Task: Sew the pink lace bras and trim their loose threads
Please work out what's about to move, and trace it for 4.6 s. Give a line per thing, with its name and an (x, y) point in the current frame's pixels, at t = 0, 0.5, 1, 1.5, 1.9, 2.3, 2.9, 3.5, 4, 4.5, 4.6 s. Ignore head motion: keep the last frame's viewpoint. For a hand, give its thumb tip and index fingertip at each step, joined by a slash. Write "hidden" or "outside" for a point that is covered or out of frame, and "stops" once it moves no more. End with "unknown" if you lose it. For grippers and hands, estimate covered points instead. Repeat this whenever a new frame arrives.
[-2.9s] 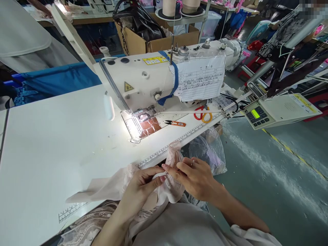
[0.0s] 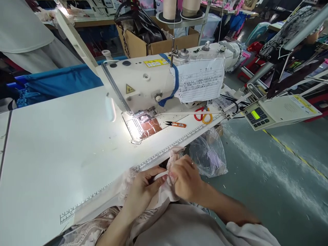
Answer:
pink lace bra: (159, 193) (158, 191) (158, 194) (156, 195) (156, 195) (157, 199) (157, 197) (156, 197) stops
left hand: (168, 176)/(173, 177) (166, 175)/(167, 182) (164, 170)/(169, 171) (164, 170)/(169, 167) (167, 173)/(172, 173) (172, 179)/(168, 196) (165, 172)/(165, 185) (167, 175)/(167, 183) (167, 169)/(171, 176) (166, 169)/(172, 170) (166, 169)/(172, 169)
right hand: (179, 161)/(175, 169) (171, 164)/(174, 170) (179, 165)/(165, 161) (177, 166)/(162, 160) (174, 170)/(161, 162) (195, 151)/(197, 165) (173, 162)/(174, 172) (172, 165)/(174, 169) (178, 166)/(165, 162) (176, 167)/(163, 160) (176, 167)/(163, 160)

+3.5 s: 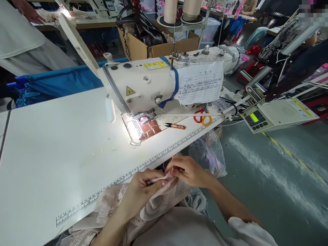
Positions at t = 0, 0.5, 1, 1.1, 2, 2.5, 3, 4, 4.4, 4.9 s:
left hand: (167, 177)/(166, 185) (166, 170)/(170, 178) (165, 171)/(172, 172) (165, 171)/(172, 171) (173, 180)/(164, 196) (167, 174)/(162, 188) (168, 178)/(168, 190) (166, 170)/(165, 175) (165, 170)/(169, 168) (165, 170)/(169, 170)
right hand: (172, 166)/(173, 171) (177, 168)/(165, 163) (175, 168)/(162, 161) (176, 168)/(162, 161) (190, 147)/(200, 160) (170, 168)/(169, 172) (174, 164)/(174, 172) (179, 167)/(166, 160) (176, 167)/(163, 161) (176, 168)/(163, 160)

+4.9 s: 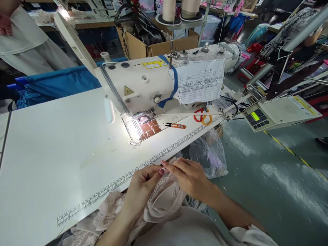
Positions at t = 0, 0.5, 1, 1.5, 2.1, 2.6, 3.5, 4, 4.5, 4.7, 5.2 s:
pink lace bra: (157, 198) (161, 200) (161, 199) (162, 200) (163, 199) (159, 198) (159, 199) (165, 197) (173, 191) (173, 193) (173, 187)
wooden-handled seam ripper: hidden hidden hidden hidden (187, 173) (199, 156) hidden hidden hidden hidden hidden
left hand: (165, 170)/(169, 170) (173, 176)/(176, 185) (175, 176)/(171, 188) (174, 176)/(175, 183) (173, 174)/(173, 184) (169, 175)/(166, 189) (168, 173)/(169, 182) (167, 173)/(167, 183) (169, 174)/(166, 187) (169, 175)/(166, 186) (163, 173)/(162, 186)
right hand: (176, 168)/(162, 160) (175, 171)/(167, 176) (179, 155)/(192, 171) (171, 163)/(180, 176) (177, 153)/(191, 165) (198, 136)/(208, 149) (170, 165)/(171, 169) (174, 164)/(179, 168) (178, 165)/(179, 169) (170, 168)/(177, 172) (183, 151)/(187, 156)

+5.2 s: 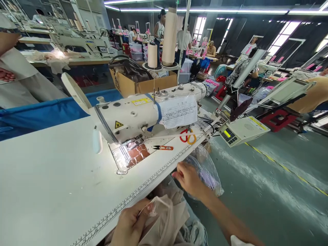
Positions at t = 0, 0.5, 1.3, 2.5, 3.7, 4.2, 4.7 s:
pink lace bra: (164, 219) (152, 235) (151, 234) (153, 237) (156, 234) (155, 231) (152, 229)
left hand: (153, 203)/(153, 220) (156, 205)/(158, 215) (161, 196)/(166, 198) (163, 202)/(153, 223) (160, 202)/(160, 215) (156, 200)/(160, 209) (149, 206)/(153, 210)
right hand: (172, 175)/(177, 179) (168, 183)/(171, 199) (170, 193)/(156, 186) (185, 163)/(191, 178) (165, 187)/(168, 191) (167, 182)/(167, 193) (169, 192)/(153, 188)

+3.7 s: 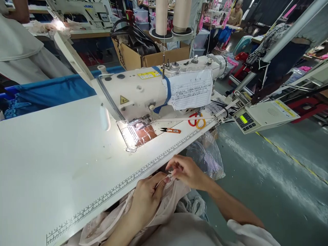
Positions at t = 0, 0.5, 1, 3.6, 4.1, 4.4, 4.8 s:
pink lace bra: (161, 203) (161, 201) (158, 200) (149, 204) (159, 202) stops
left hand: (166, 178)/(166, 188) (162, 176)/(166, 183) (156, 180)/(160, 184) unknown
right hand: (171, 166)/(174, 170) (174, 162)/(173, 171) (175, 171)/(160, 165) (177, 173)/(183, 182) (176, 167)/(177, 175) (175, 172)/(175, 175) (175, 168)/(176, 171)

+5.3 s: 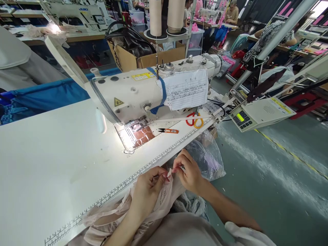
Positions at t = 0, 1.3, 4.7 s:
pink lace bra: (156, 203) (136, 211) (138, 227)
left hand: (167, 172)/(168, 180) (68, 179)/(74, 177) outside
right hand: (172, 167)/(175, 173) (179, 156)/(182, 161) (182, 169)/(190, 172)

